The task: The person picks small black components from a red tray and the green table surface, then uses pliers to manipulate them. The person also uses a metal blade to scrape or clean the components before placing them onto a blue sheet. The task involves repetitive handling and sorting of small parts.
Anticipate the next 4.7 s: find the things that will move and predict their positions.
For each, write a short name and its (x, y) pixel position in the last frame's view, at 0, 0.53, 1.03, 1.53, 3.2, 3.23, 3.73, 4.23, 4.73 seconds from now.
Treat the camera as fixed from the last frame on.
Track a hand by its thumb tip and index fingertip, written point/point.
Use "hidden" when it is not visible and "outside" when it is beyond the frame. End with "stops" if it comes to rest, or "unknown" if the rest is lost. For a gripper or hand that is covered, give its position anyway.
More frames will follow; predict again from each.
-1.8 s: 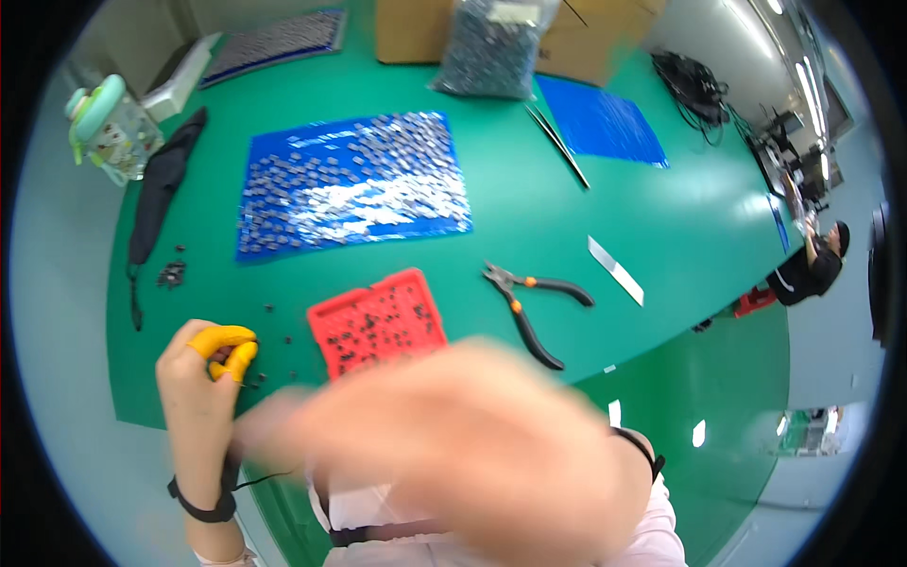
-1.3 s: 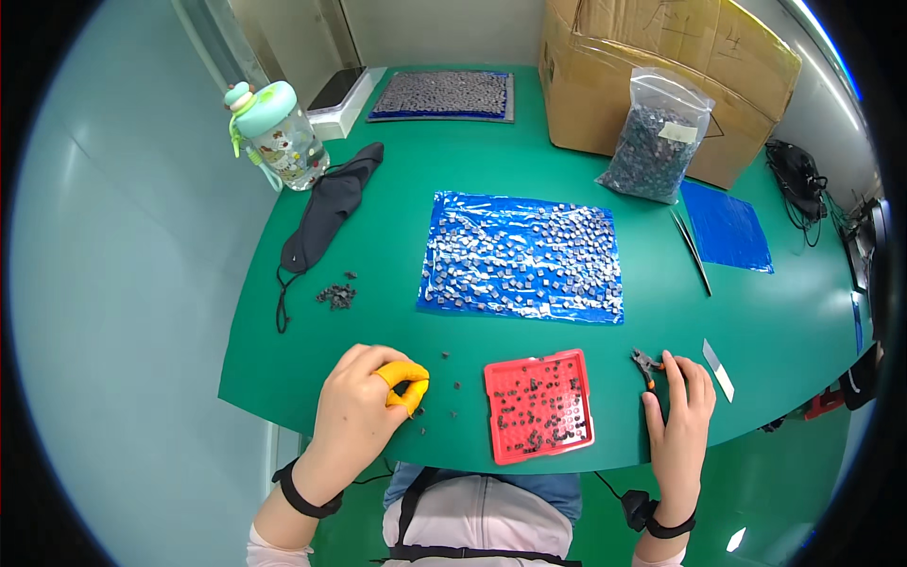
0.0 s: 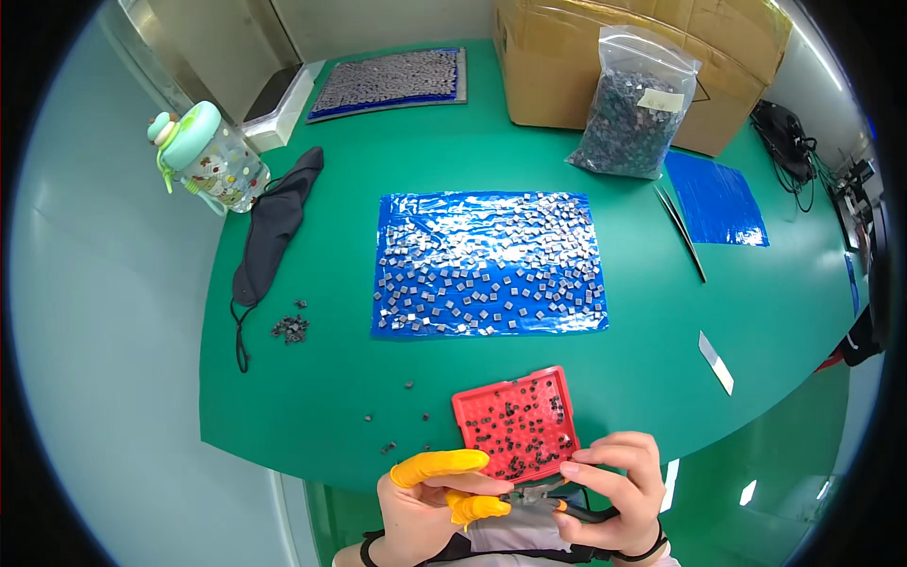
black and orange pliers: (561, 496) (556, 494) (558, 500) (561, 501) (569, 506) (569, 506) (583, 506) (579, 434) (589, 448)
small black component: (506, 498) (505, 497) (503, 501) (509, 506) hidden hidden (539, 513) (446, 494) hidden
left hand: (483, 492)/(468, 456) (484, 496)/(465, 452) (502, 505)/(498, 488) (493, 515)/(492, 504) (501, 515)/(500, 505) (499, 519)/(496, 506) (507, 514)/(512, 516) (413, 428)/(473, 408) (451, 444)/(506, 406)
right hand: (555, 511)/(567, 471) (548, 507)/(561, 469) (549, 507)/(563, 478) (550, 509)/(558, 480) (545, 520)/(574, 487) (546, 520)/(574, 488) (559, 514)/(592, 483) (590, 459)/(598, 417) (599, 473)/(602, 428)

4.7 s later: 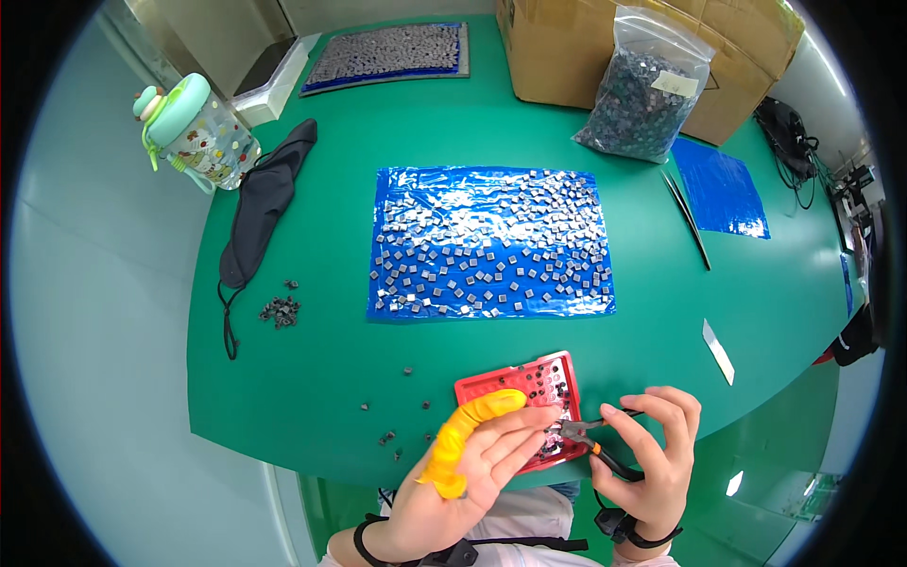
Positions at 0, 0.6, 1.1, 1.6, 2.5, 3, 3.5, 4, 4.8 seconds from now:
black and orange pliers: (595, 437) (600, 432) (655, 369) stops
small black component: hidden hidden (453, 494) (475, 501) (568, 518) (555, 517) hidden hidden hidden
left hand: (456, 435)/(511, 393) (483, 455)/(519, 398) (417, 419)/(492, 379) (441, 439)/(519, 391) (538, 535)/(529, 479) (529, 517)/(523, 473) (431, 335)/(447, 279) (478, 290)/(492, 271) (449, 306)/(465, 290)
right hand: (604, 462)/(609, 416) (612, 457)/(615, 420) (645, 402)/(668, 362) (500, 507)/(500, 491) (561, 524)/(569, 520) (568, 501)/(586, 505) (661, 393)/(670, 368) (666, 396)/(674, 372) (662, 398)/(670, 376)

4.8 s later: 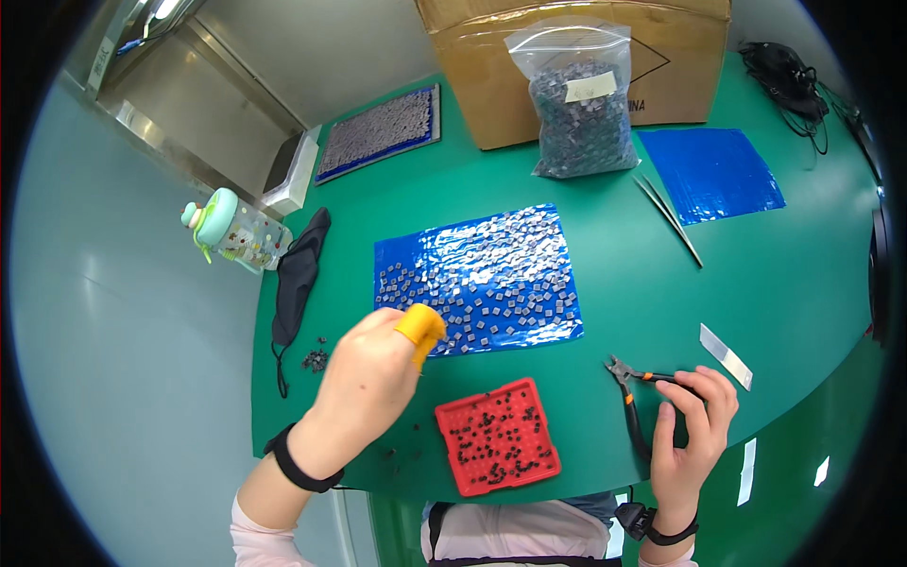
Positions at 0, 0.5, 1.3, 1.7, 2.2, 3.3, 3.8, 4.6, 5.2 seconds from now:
black and orange pliers: (635, 386) (641, 386) (647, 392) (649, 393) (577, 492) (524, 507) stops
small black component: (415, 427) (415, 427) (415, 427) (415, 427) (449, 512) (475, 506) (483, 517) (473, 515) hidden
left hand: (428, 345)/(435, 331) (366, 444)/(368, 419) (393, 433)/(397, 418) (412, 431)/(417, 417) (448, 522)/(433, 503) (453, 516)/(453, 481) (477, 518)/(468, 497) (471, 520)/(473, 506) (462, 506)/(486, 493)
right hand: (662, 414)/(665, 391) (654, 432)/(672, 373) (656, 428)/(674, 380) (658, 428)/(675, 383) (577, 524)/(601, 463) (533, 532)/(549, 486) (524, 534)/(547, 491) (513, 548)/(544, 495) (523, 538)/(552, 492)

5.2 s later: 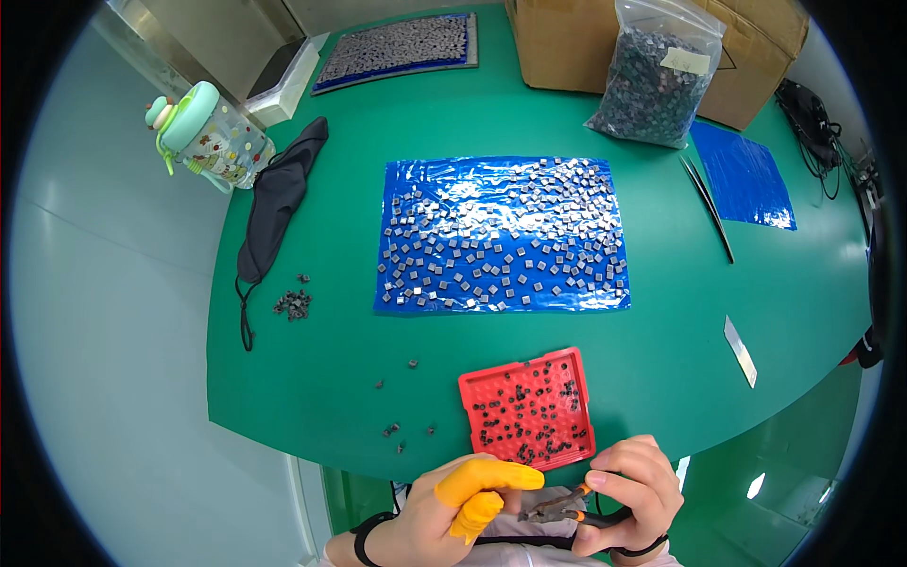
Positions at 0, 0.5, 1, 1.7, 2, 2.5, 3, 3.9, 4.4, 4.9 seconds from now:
black and orange pliers: (578, 505) (572, 509) (569, 507) (573, 494) (570, 492) (603, 446) (602, 460) (644, 373) stops
flat metal blade: (740, 352) (740, 352) (740, 352) (740, 352) (740, 352) (740, 352) (740, 352) (733, 340) (674, 482) (566, 496)
small black component: hidden hidden (515, 513) (527, 496) (518, 492) (498, 495) (509, 492) (498, 499) (509, 513) (493, 507)
left hand: (499, 502)/(513, 482) (512, 513)/(519, 503) (508, 522)/(505, 506) (504, 495)/(503, 475) (502, 495)/(504, 469) (480, 495)/(500, 476) (496, 500)/(504, 471) (496, 503)/(485, 444) (490, 520)/(472, 468) (476, 510)/(452, 462)
right hand: (556, 529)/(591, 479) (549, 533)/(583, 481) (546, 535)/(583, 480) (561, 517)/(589, 466) (559, 513)/(586, 465) (595, 475)/(625, 422) (596, 487)/(618, 434) (744, 373)/(748, 345) (672, 447)/(667, 423) (594, 480)/(569, 476)

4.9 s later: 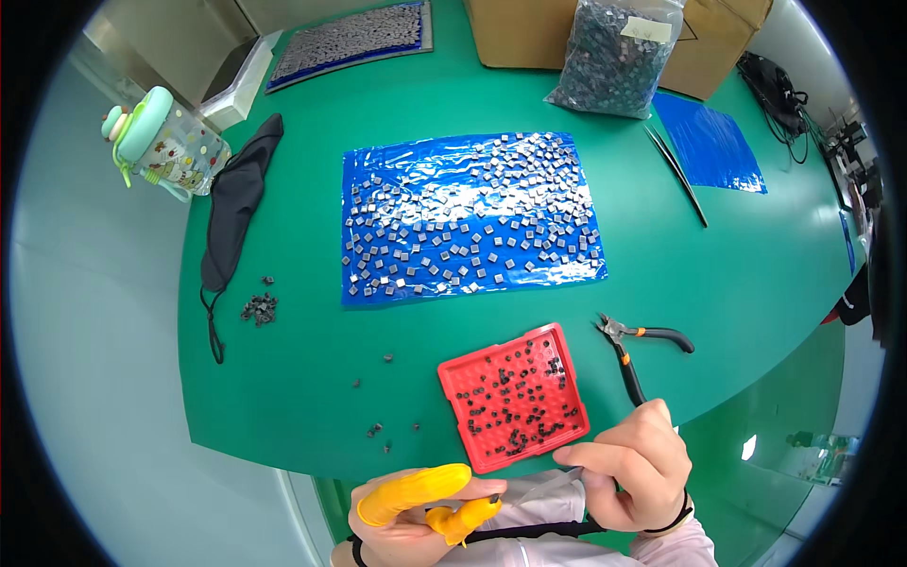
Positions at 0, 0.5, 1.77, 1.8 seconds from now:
flat metal blade: (567, 478) (560, 475) (543, 483) (542, 484)
left hand: (476, 504)/(443, 457) (475, 501)/(440, 452) (467, 501)/(443, 478) (467, 502)/(442, 478)
right hand: (593, 458)/(567, 457) (570, 466)/(560, 462) (551, 485)/(536, 473) (552, 485)/(535, 475)

